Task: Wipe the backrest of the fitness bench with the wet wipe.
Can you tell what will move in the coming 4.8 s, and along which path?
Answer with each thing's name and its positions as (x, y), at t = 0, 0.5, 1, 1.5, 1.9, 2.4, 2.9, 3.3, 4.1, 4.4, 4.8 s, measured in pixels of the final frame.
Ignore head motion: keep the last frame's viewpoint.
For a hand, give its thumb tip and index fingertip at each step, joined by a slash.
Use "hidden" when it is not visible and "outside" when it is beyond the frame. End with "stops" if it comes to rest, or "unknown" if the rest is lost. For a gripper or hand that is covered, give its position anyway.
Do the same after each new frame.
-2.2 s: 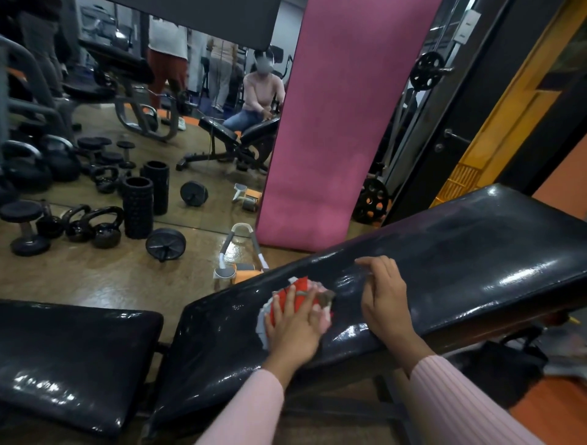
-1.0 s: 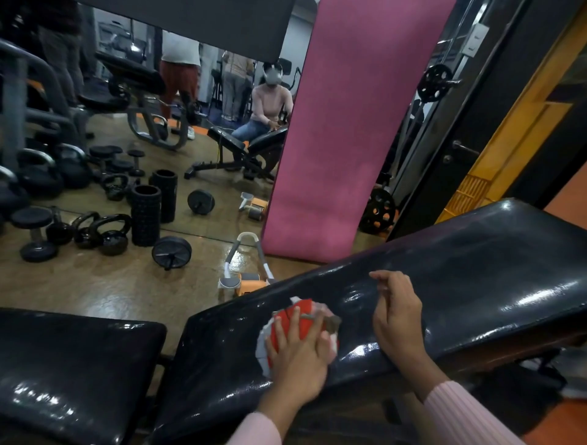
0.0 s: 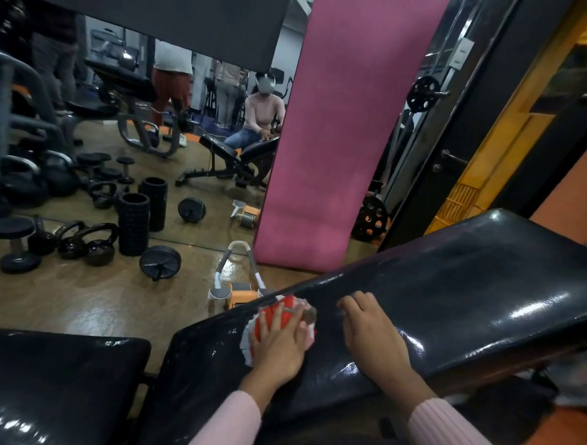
red and white wet wipe: (278, 326) (267, 321) (264, 329) (255, 332) (234, 348) (244, 361) (256, 375) (265, 361) (283, 384) (237, 386) (240, 379)
left hand: (301, 320)/(300, 300) (287, 312)/(277, 293) (285, 321)/(282, 301) (275, 322)/(272, 303) (252, 338)/(247, 317) (264, 351)/(257, 327) (281, 370)/(273, 337) (287, 353)/(279, 326) (317, 386)/(313, 351) (260, 377)/(253, 349) (265, 371)/(259, 343)
right hand: (348, 318)/(340, 311) (324, 328)/(320, 320) (316, 318)/(311, 313) (315, 316)/(310, 310) (315, 315)/(311, 310) (316, 313)/(311, 309) (317, 315)/(312, 311) (317, 316)/(312, 312) (319, 326)/(313, 322) (320, 325)/(315, 323) (314, 328)/(310, 324)

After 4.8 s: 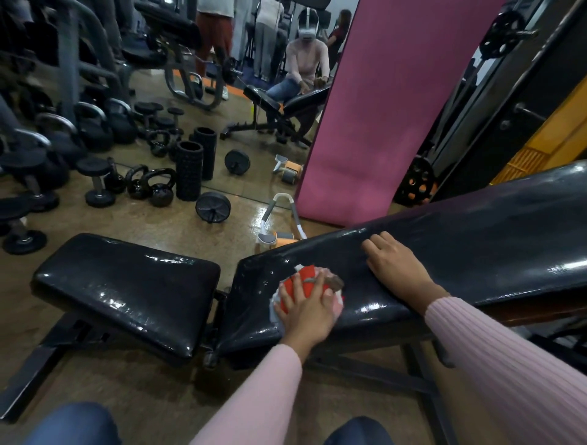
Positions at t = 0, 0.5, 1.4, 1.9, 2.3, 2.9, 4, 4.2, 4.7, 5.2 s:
red and white wet wipe: (306, 295) (280, 302) (265, 303) (265, 305) (283, 305) (279, 304) (253, 303) (257, 318) (263, 297) (287, 280)
left hand: (328, 289)/(322, 268) (299, 293)/(290, 274) (285, 292)/(279, 274) (284, 293)/(278, 274) (309, 300)/(297, 275) (305, 299)/(295, 276) (276, 291)/(270, 275) (282, 307)/(277, 287) (288, 286)/(283, 269) (312, 273)/(310, 256)
right hand: (374, 260)/(372, 255) (371, 258)/(371, 255) (318, 287)/(311, 283) (317, 287)/(307, 279) (309, 284)/(303, 277) (319, 262)/(311, 257) (325, 281)/(313, 272) (346, 273)/(333, 261) (346, 270)/(331, 260) (355, 250)/(341, 241)

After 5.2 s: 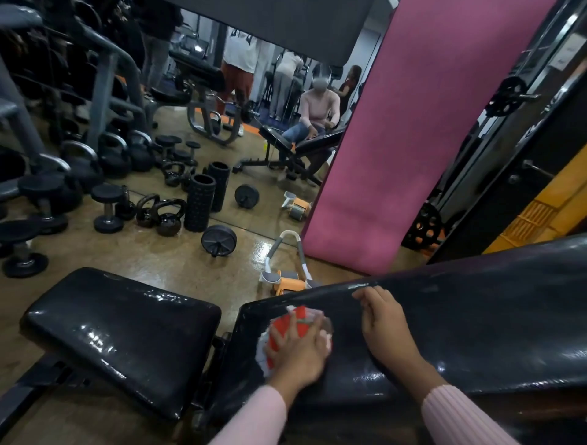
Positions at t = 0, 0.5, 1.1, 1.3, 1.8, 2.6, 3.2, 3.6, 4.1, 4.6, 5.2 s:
red and white wet wipe: (293, 336) (307, 306) (344, 295) (336, 295) (303, 294) (307, 301) (286, 301) (295, 305) (277, 313) (264, 328) (268, 323)
left hand: (322, 331)/(320, 310) (336, 303)/(333, 286) (330, 301)/(339, 292) (327, 305)/(334, 294) (296, 304)/(301, 301) (314, 311)/(320, 277) (290, 300)/(289, 286) (303, 305)/(301, 286) (286, 308)/(286, 290) (272, 331)/(269, 309) (277, 326)/(274, 304)
right hand: (370, 308)/(355, 298) (358, 310)/(345, 306) (333, 314)/(340, 287) (323, 315)/(327, 291) (310, 306)/(305, 303) (343, 293)/(332, 283) (338, 309)/(319, 288) (335, 310)/(317, 295) (334, 315)/(315, 299) (321, 309)/(319, 310) (321, 310)/(319, 309)

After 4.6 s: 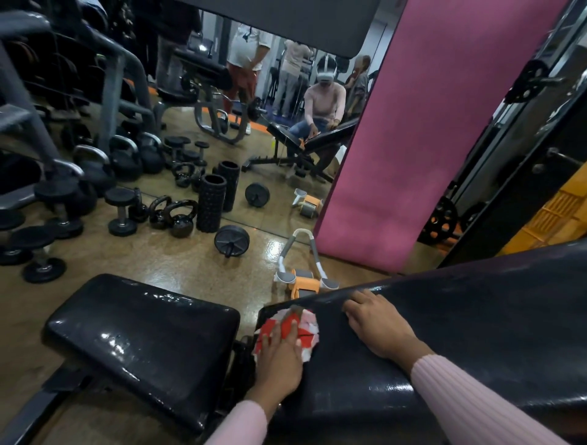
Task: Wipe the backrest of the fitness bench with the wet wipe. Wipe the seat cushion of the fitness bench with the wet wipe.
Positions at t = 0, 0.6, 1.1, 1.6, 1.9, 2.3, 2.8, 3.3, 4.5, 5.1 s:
red and white wet wipe: (286, 334) (291, 328) (304, 336) (315, 356) (298, 372) (278, 371) (275, 369) (267, 378) (246, 385) (183, 393)
left hand: (296, 337)/(291, 313) (300, 331)/(296, 308) (319, 346)/(308, 317) (333, 362)/(322, 335) (314, 377)/(301, 346) (291, 372)/(276, 346) (286, 371)/(273, 345) (282, 380)/(268, 357) (233, 366)/(238, 352) (182, 342)/(193, 338)
right hand: (347, 313)/(345, 314) (347, 314)/(344, 314) (366, 337)/(357, 326) (388, 338)/(372, 322) (389, 337)/(373, 323) (386, 335)/(372, 324) (382, 333)/(369, 321) (351, 343)/(337, 331) (260, 373)/(259, 356) (191, 384)/(193, 373)

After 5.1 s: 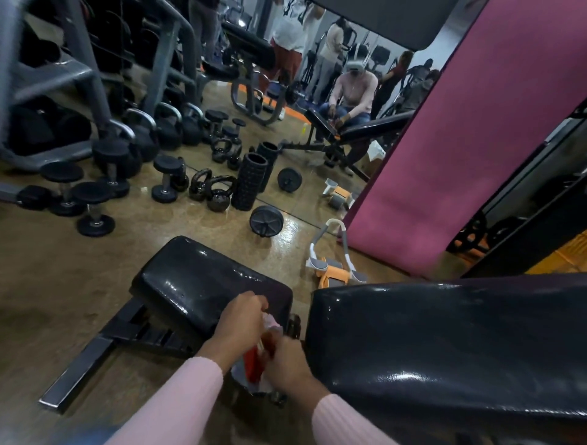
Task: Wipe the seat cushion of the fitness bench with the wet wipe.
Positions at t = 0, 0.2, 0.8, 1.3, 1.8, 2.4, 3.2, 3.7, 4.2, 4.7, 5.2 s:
red and white wet wipe: (258, 356) (254, 356) (256, 326) (259, 336) (259, 325) (267, 311) (267, 326) (261, 326) (253, 335) (249, 338) (263, 355)
left hand: (262, 310)/(269, 307) (262, 295)/(272, 288) (236, 281)/(232, 260) (181, 257)/(152, 252) stops
right hand: (263, 350)/(262, 340) (256, 341)/(257, 332) (262, 336)/(259, 310) (251, 349)/(253, 327) (256, 321)/(258, 306) (258, 319)/(265, 309) (259, 340)/(261, 340) (264, 323)/(264, 314) (249, 335)/(251, 323) (249, 332)/(248, 319) (266, 347)/(266, 340)

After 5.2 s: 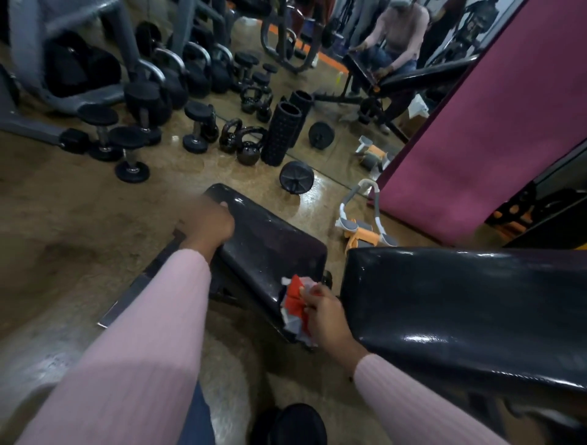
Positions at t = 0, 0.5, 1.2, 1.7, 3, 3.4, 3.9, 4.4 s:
red and white wet wipe: (300, 305) (303, 293) (292, 281) (297, 286) (300, 250) (297, 244) (289, 245) (299, 254)
left hand: (221, 203)/(194, 196) (224, 205)/(197, 196) (221, 203)/(196, 193) (221, 207)/(198, 193) (228, 220)/(200, 193) (221, 211)/(200, 194) (214, 206)/(201, 203) (213, 205)/(202, 207)
right hand: (304, 298)/(303, 292) (308, 287)/(307, 286) (301, 288)/(296, 277) (302, 288)/(295, 279) (306, 248)/(304, 248) (306, 250)/(298, 240) (295, 248)/(289, 241) (311, 259)/(299, 252)

